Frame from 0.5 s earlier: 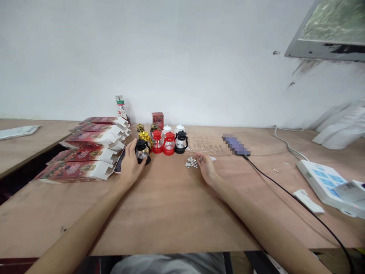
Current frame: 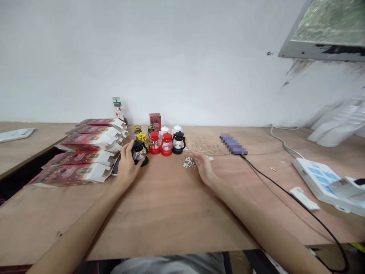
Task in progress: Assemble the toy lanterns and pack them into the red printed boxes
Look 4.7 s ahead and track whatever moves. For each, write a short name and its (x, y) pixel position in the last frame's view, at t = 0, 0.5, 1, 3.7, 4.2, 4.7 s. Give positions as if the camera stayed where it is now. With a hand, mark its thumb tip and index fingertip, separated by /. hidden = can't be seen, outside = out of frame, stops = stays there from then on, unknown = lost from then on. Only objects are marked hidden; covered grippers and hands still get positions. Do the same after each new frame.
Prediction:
pile of silver button batteries: (189, 163) (188, 162) hidden (192, 163) (187, 165) (187, 170)
left hand: (142, 157)/(134, 139) (145, 159)/(131, 142) (168, 185)/(173, 169) (191, 148)/(195, 148) (183, 143)/(193, 145) (183, 143)/(193, 143)
right hand: (197, 154)/(195, 154) (181, 167)/(183, 155) (178, 168)/(174, 166) unknown

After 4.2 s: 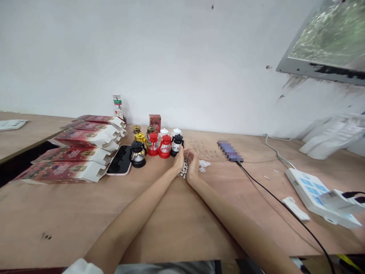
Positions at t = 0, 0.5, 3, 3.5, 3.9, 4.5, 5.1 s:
left hand: (181, 146)/(191, 148) (182, 147)/(191, 147) (176, 153)/(179, 154) (184, 165)/(184, 162) (183, 178)/(179, 170) (166, 172)/(169, 169) (168, 175)/(172, 177)

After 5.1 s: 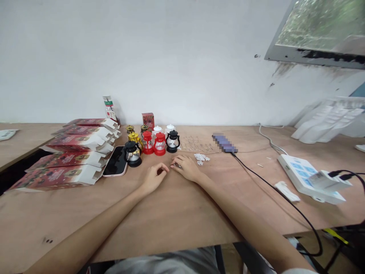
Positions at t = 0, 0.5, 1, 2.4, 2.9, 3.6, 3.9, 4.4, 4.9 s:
pile of silver button batteries: (177, 165) (183, 160) (186, 161) (185, 161) (184, 161) (183, 159) (184, 159) stops
left hand: (165, 172)/(168, 173) (163, 172)/(167, 173) (175, 183)/(177, 182) stops
right hand: (171, 166)/(171, 167) (178, 160)/(177, 161) (199, 149)/(194, 148) (185, 144)/(181, 152) (178, 164)/(176, 162) (179, 161)/(178, 161) (179, 160)/(177, 158) (190, 167)/(188, 164) (191, 166)/(192, 167)

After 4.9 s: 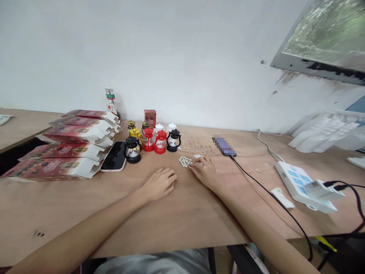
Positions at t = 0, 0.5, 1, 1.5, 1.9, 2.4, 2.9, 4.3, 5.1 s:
right hand: (190, 166)/(191, 167) (191, 164)/(191, 166) (192, 163)/(191, 163) (192, 163)/(191, 165) (188, 159)/(187, 160) (194, 161)/(191, 162) (191, 161)/(189, 162) (189, 163)/(188, 165) (188, 163)/(185, 164)

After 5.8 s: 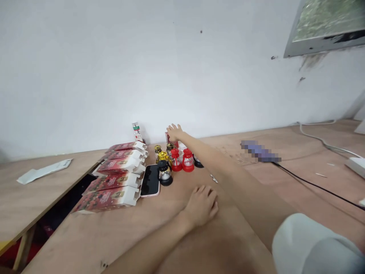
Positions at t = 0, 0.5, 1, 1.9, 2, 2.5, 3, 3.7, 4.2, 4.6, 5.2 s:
red printed box: (169, 139) (173, 138) (187, 116) (184, 180) (181, 179) (184, 181) (177, 188) (161, 202) (171, 211) (176, 219) (120, 199)
left hand: (216, 205)/(216, 202) (240, 221)/(251, 219) (272, 260)/(274, 256) (184, 179)/(182, 176) (184, 180)/(182, 176) (192, 188)/(186, 182) unknown
right hand: (170, 138)/(167, 132) (172, 143)/(170, 134) (195, 119)/(202, 100) (214, 186)/(203, 183) (212, 186)/(205, 191) (210, 180)/(208, 182) (202, 157)/(203, 160) (214, 228)/(213, 233) (223, 234)/(207, 231) (233, 218)/(202, 232) (248, 206)/(228, 191)

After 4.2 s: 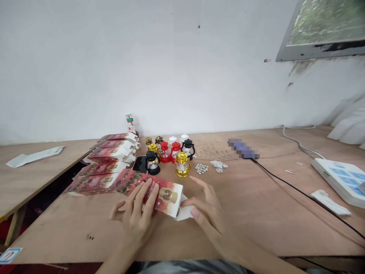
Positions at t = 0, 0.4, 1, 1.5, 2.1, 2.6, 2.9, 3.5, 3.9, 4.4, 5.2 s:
red printed box: (149, 192) (153, 198) (107, 182) (102, 166) (103, 163) stops
left hand: (154, 200)/(157, 185) (154, 204)/(154, 188) (118, 184)/(108, 184) (111, 174)/(106, 154) (125, 182)/(123, 168) (182, 174)/(177, 166) (181, 176)/(173, 167) (182, 175)/(178, 167) (182, 175)/(179, 167) (183, 176)/(177, 168) (183, 179)/(178, 170)
right hand: (191, 211)/(180, 210) (200, 198)/(175, 210) (215, 189)/(202, 178) (196, 176)/(195, 161) (185, 172)/(180, 161) (187, 169)/(193, 157) (194, 163)/(193, 164) (201, 158)/(197, 158) (198, 164)/(193, 163) (204, 157)/(197, 157) (200, 161)/(196, 156)

